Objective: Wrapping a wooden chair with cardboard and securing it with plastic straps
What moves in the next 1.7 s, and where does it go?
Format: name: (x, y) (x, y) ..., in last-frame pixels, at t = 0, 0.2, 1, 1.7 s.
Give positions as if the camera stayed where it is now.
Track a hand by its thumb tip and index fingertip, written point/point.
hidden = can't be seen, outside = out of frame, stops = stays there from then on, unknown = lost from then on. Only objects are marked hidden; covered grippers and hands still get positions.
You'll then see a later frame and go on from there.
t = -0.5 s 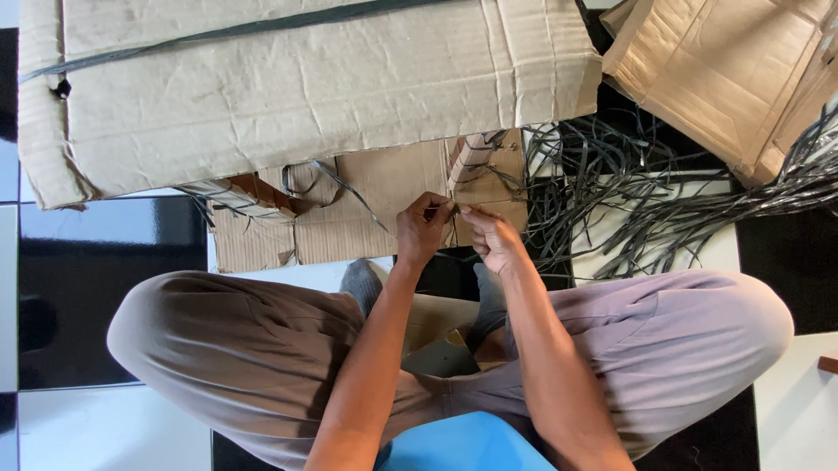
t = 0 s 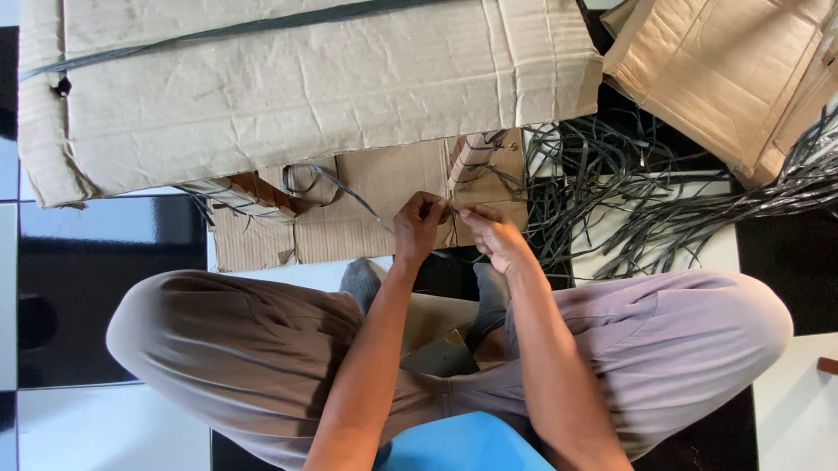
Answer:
black plastic strap: (448, 208) (453, 209) (478, 229) (435, 203)
left hand: (441, 200)/(443, 203) (447, 208)/(447, 203) (477, 228)/(470, 239) (424, 200)/(430, 202)
right hand: (461, 212)/(461, 212) (467, 208)/(467, 212) (496, 204)/(493, 204) (450, 202)/(448, 209)

